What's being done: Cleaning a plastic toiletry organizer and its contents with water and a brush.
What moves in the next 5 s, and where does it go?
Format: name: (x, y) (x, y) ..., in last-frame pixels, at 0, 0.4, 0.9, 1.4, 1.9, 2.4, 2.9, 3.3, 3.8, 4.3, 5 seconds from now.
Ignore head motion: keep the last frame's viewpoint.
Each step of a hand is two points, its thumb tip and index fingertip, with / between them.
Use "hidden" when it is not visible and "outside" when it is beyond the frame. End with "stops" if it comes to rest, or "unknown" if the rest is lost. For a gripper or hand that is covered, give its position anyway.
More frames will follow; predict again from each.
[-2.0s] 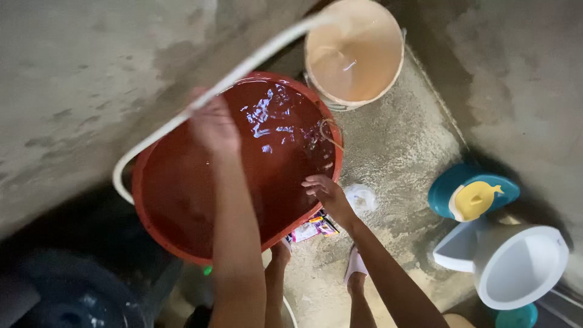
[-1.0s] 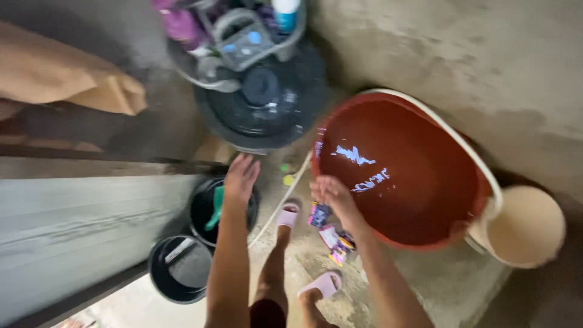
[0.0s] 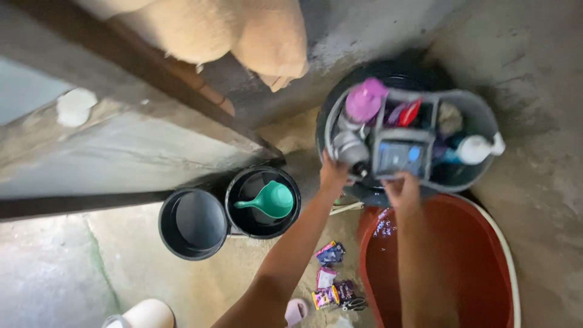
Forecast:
gray plastic toiletry caddy: (408, 138) (391, 184) outside outside outside outside (391, 322) stops
green water dipper: (273, 200) (273, 200) (273, 200) (273, 200) (273, 200) (273, 200) (273, 200) (273, 200) (273, 200) (292, 143) (321, 177)
white water hose: (499, 232) (499, 232) (499, 232) (499, 232) (499, 232) (499, 232) (375, 180) (378, 186) (331, 219) stops
purple pump bottle: (363, 103) (360, 141) (430, 291) (416, 323) (370, 321) (392, 319) (389, 290) stops
blue and white baby bath bottle: (469, 150) (483, 208) outside outside outside outside outside stops
clear bottle with black pump: (351, 152) (353, 191) (382, 316) (378, 321) outside (357, 319) (373, 299) stops
red Colgate sachet: (407, 113) (410, 158) outside outside outside outside (403, 315) stops
beige scrubbing stone: (449, 118) (462, 170) outside outside outside outside (411, 326) stops
left hand: (345, 164)/(326, 146) (338, 205)/(328, 177) (360, 317)/(365, 283) (371, 320)/(383, 301) (348, 280)/(354, 284) (377, 230)/(384, 229) (366, 187)/(364, 177) (373, 189)/(377, 176) (356, 216)/(362, 210) (278, 158)/(267, 145) (311, 187)/(307, 165)
right hand: (398, 174)/(394, 169) (383, 220)/(382, 216) outside outside outside outside (390, 291)/(390, 285) (369, 242)/(370, 242) (362, 264)/(362, 262) (351, 262)/(353, 263) (348, 279)/(350, 275)

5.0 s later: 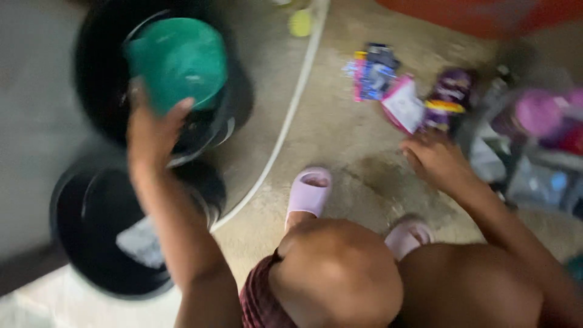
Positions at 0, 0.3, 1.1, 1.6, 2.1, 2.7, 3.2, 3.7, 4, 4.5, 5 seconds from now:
gray plastic toiletry caddy: (533, 155) (533, 155) (533, 155) (533, 155) (533, 155) outside outside outside (571, 102) (563, 99) (537, 113)
green water dipper: (178, 66) (212, 61) outside (418, 88) (560, 90) stops
purple pump bottle: (537, 114) (537, 114) (537, 114) (537, 114) outside (410, 46) (340, 8) stops
blue and white baby bath bottle: outside outside outside outside outside outside outside outside (479, 45) (434, 55) (370, 53)
clear bottle with black pump: (489, 157) (489, 157) (511, 163) (455, 138) (395, 127) (371, 133) stops
dark purple Downy sachets: (446, 102) (446, 102) (446, 102) (446, 102) (446, 102) (446, 102) (557, 101) (410, 100) (432, 104) stops
white and pink sachet: (404, 104) (404, 104) (404, 104) (404, 104) (404, 104) (404, 104) (425, 85) (404, 95) (404, 102) stops
orange plastic comb: hidden hidden hidden outside outside (500, 166) hidden hidden hidden hidden hidden
beige scrubbing stone: outside outside outside outside outside outside outside (474, 85) (406, 77) (405, 84) (405, 84)
small purple plastic cup: hidden hidden hidden outside outside outside outside outside (571, 96) (475, 77) hidden
green sachet: hidden hidden hidden outside outside (517, 121) (534, 161) hidden hidden hidden hidden
left hand: (190, 105)/(135, 79) (204, 124)/(176, 101) outside (370, 76)/(376, 44) outside (516, 13)/outside (478, 106)/(493, 93) (400, 79)/(397, 73) (399, 69)/(395, 46) (424, 74)/(460, 33) (521, 62)/(509, 51)
right hand: (408, 156)/(404, 145) (473, 166)/(481, 157) (514, 200)/(526, 172) (477, 178)/(474, 165) (444, 173)/(447, 149) (552, 177)/(567, 169) outside (575, 176)/outside (482, 124)/(511, 80) (544, 147)/outside (580, 161)/(549, 153)

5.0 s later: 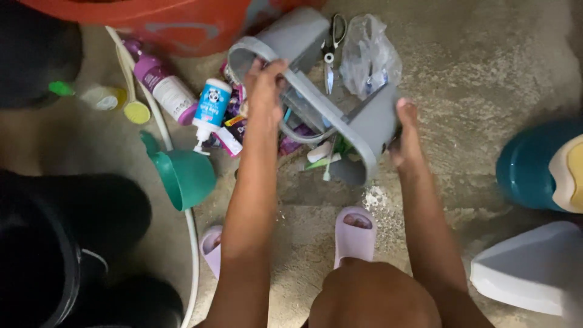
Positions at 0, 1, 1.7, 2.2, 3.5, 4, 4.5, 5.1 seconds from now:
gray plastic toiletry caddy: (319, 96) (287, 116) (462, 87) (406, 74) (211, 169) (211, 169) (385, 77) (400, 89)
green water dipper: (184, 175) (184, 175) (184, 175) (184, 175) outside outside (220, 97) (384, 23)
orange plastic comb: hidden hidden (318, 143) (312, 153) (301, 149) stops
red Colgate sachet: hidden hidden (380, 132) hidden hidden hidden (320, 125) (320, 125)
green sachet: hidden hidden (302, 121) (321, 90) hidden hidden hidden hidden
shiny magenta sachet: (293, 141) hidden (355, 115) hidden hidden hidden (299, 118) (299, 118)
left hand: (283, 61)/(277, 54) (181, 157)/(196, 122) (368, 147)/(369, 138) (324, 114)/(316, 93) outside outside (209, 183)/(154, 116) (372, 77)/outside
right hand: (406, 102)/(394, 102) (354, 216)/(387, 177) (501, 161)/(510, 152) (433, 157)/(436, 152) (51, 272)/(57, 265) (176, 215)/(176, 211) (434, 75)/(422, 65) (399, 99)/(400, 78)

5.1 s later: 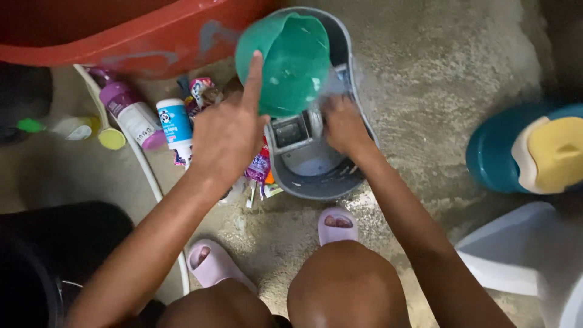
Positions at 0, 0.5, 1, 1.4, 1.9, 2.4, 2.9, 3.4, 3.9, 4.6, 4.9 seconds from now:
gray plastic toiletry caddy: (317, 118) (300, 107) (300, 107) (300, 107) (300, 107) (300, 107) (313, 114) (303, 113) (298, 106) (308, 106) (296, 106)
green water dipper: (284, 64) (184, 96) (91, 186) (127, 214) (143, 184) stops
yellow long-handled scrub brush: (111, 137) (111, 137) (111, 137) (111, 137) (120, 177) (136, 150) (346, 98) (328, 85) (337, 108) (292, 30) (252, 117)
left hand: (265, 122)/(246, 52) (175, 145)/(131, 94) (108, 244)/(75, 215) (116, 245)/(102, 237) outside (26, 196)/outside (330, 102)/(352, 103) (313, 89)/(313, 86) (330, 106)/(335, 107) (283, 40)/(291, 33) (241, 135)/(238, 136)
right hand: (326, 123)/(323, 104) (324, 130)/(326, 129) (191, 172)/(184, 162) (100, 169)/(89, 169) (66, 212)/(37, 200) (75, 147)/(81, 150) (374, 143)/(384, 127) (370, 146)/(369, 133) (364, 143)/(365, 132) (366, 144)/(367, 129) (287, 104)/(301, 79)

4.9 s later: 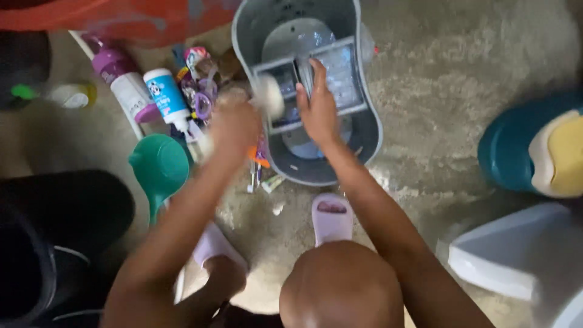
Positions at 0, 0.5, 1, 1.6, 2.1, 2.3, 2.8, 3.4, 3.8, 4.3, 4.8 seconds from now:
gray plastic toiletry caddy: (308, 89) (295, 98) (376, 86) (365, 90) (345, 84) (303, 74) (303, 80) (342, 67) (320, 75) (340, 77) (340, 77)
green water dipper: (160, 166) (160, 166) (160, 166) (160, 166) (160, 166) (160, 166) (141, 168) (263, 86) (92, 132) outside outside
yellow long-handled scrub brush: (264, 100) (265, 153) (297, 51) (285, 117) (298, 55) (206, 75) (194, 101) stops
left hand: (251, 119)/(248, 120) (244, 166)/(260, 149) (283, 67)/(295, 50) (312, 123)/(311, 124) (266, 96)/(280, 60) (193, 130)/(176, 85) (141, 197)/(135, 193) (224, 136)/(254, 100) (133, 193)/(78, 152) outside outside
right hand: (298, 88)/(314, 60) (284, 98)/(295, 78) (340, 109)/(359, 95) (342, 105)/(365, 89) (334, 89)/(348, 91) (296, 69)/(305, 67) (292, 115)/(292, 106) (280, 102)/(285, 94) (287, 129)/(296, 120) (42, 243)/(39, 236) (140, 211)/(144, 206)

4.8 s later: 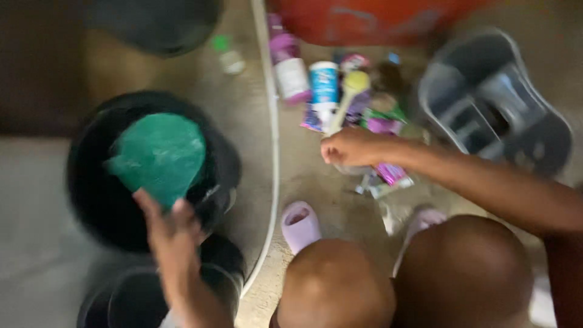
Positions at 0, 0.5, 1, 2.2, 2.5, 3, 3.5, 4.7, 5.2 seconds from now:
gray plastic toiletry caddy: (492, 108) (492, 108) (492, 108) (523, 128) outside (535, 121) outside (489, 112) (475, 110)
green water dipper: (159, 155) (466, 102) outside (474, 58) (518, 56) outside outside outside (371, 133)
left hand: (182, 208)/(137, 193) (363, 169)/(365, 103) (579, 139)/outside (371, 97)/(361, 81) (401, 99)/(387, 77) (431, 61)/(431, 56) (308, 129)/(291, 119) (446, 166)/(426, 95) (298, 207)/(236, 156)
right hand: (325, 164)/(326, 162) (487, 149)/(486, 144) (503, 150)/(515, 128) (543, 116)/(525, 131) outside/(570, 102) (509, 132)/(513, 124) (527, 132)/(528, 117) (444, 90)/(487, 77) (468, 89)/(467, 80)

